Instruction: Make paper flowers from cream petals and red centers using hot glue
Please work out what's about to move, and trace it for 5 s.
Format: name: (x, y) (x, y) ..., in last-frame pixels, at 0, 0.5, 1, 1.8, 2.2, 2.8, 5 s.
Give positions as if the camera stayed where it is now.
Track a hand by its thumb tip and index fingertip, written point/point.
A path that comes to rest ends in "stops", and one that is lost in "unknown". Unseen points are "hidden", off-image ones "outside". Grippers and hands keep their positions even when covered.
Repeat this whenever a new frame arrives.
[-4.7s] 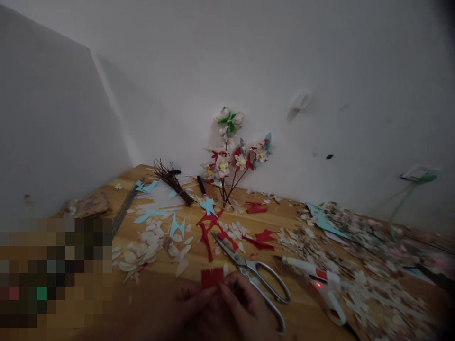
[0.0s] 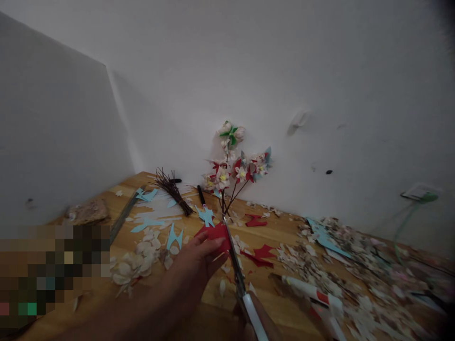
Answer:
small red paper piece: (219, 237) (218, 237) (216, 240) (193, 301) (200, 305) (210, 298) (206, 317)
silver scissors: hidden hidden (253, 284) (242, 284) (241, 278) stops
left hand: (220, 242)/(216, 235) (221, 243)/(217, 235) (216, 244)/(215, 236) (194, 311)/(199, 282) (196, 320)/(208, 286) (211, 312)/(208, 278) unknown

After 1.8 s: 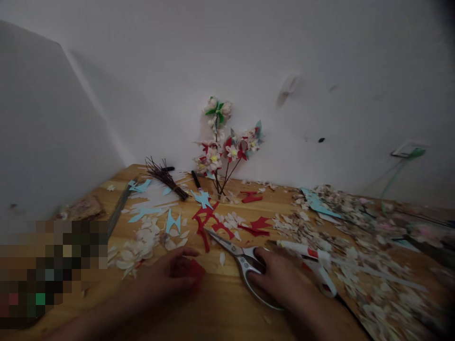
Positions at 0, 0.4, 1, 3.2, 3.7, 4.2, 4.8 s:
small red paper piece: (194, 274) (200, 276) (209, 269) (208, 285) (208, 285) stops
left hand: (195, 282)/(198, 258) (198, 289)/(206, 260) (211, 280)/(206, 253) unknown
right hand: (254, 271)/(253, 264) (252, 263)/(249, 253) (221, 276)/(215, 258) (219, 287)/(213, 266) (220, 286)/(215, 267) (219, 283)/(217, 265) (222, 281)/(219, 262)

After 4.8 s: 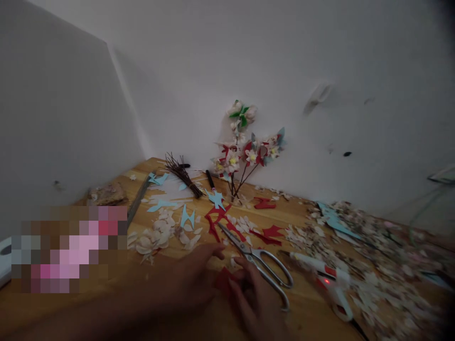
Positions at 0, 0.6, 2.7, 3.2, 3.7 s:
small red paper piece: (225, 281) (224, 283) (220, 290) (218, 290) (222, 286)
white hot glue gun: (326, 271) (326, 271) hidden (268, 276) (296, 269)
left hand: (214, 291)/(225, 251) (224, 292)/(228, 266) (215, 291)/(224, 303) (213, 289)/(227, 301) (202, 299)/(222, 300)
right hand: (234, 281)/(232, 261) (232, 288)/(224, 275) unknown

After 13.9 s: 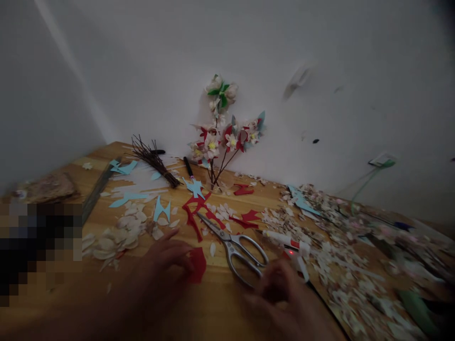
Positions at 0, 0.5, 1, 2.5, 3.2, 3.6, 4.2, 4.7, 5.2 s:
small red paper piece: (197, 264) (198, 274) (196, 266) (194, 271) (197, 263) (195, 266) (192, 268) (198, 272) (197, 269)
left hand: (184, 269)/(196, 263) (188, 282)/(203, 271) (193, 279)/(187, 236) (194, 274)/(184, 241) (174, 245)/(174, 234) unknown
right hand: (250, 297)/(264, 288) (201, 281)/(209, 251) (200, 274)/(213, 253) (199, 280)/(197, 259) (214, 266)/(203, 265) (209, 274)/(197, 271) (199, 264)/(208, 250) (208, 267)/(203, 259) (208, 261)/(202, 256)

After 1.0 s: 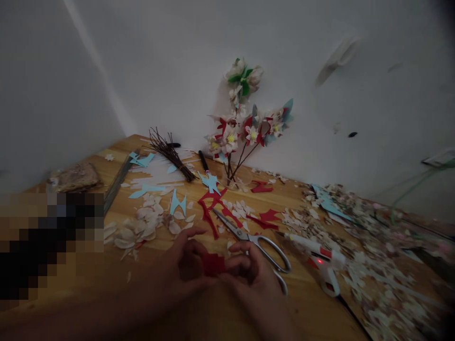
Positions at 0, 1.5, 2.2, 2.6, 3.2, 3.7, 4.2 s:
left hand: (210, 278)/(204, 232) (212, 273)/(202, 238) (190, 240)/(191, 229) unknown
right hand: (217, 274)/(231, 252) (216, 279)/(214, 257) (232, 266)/(222, 265) (229, 275)/(216, 271) (217, 263)/(226, 249) (225, 265)/(220, 256) (225, 260)/(219, 254)

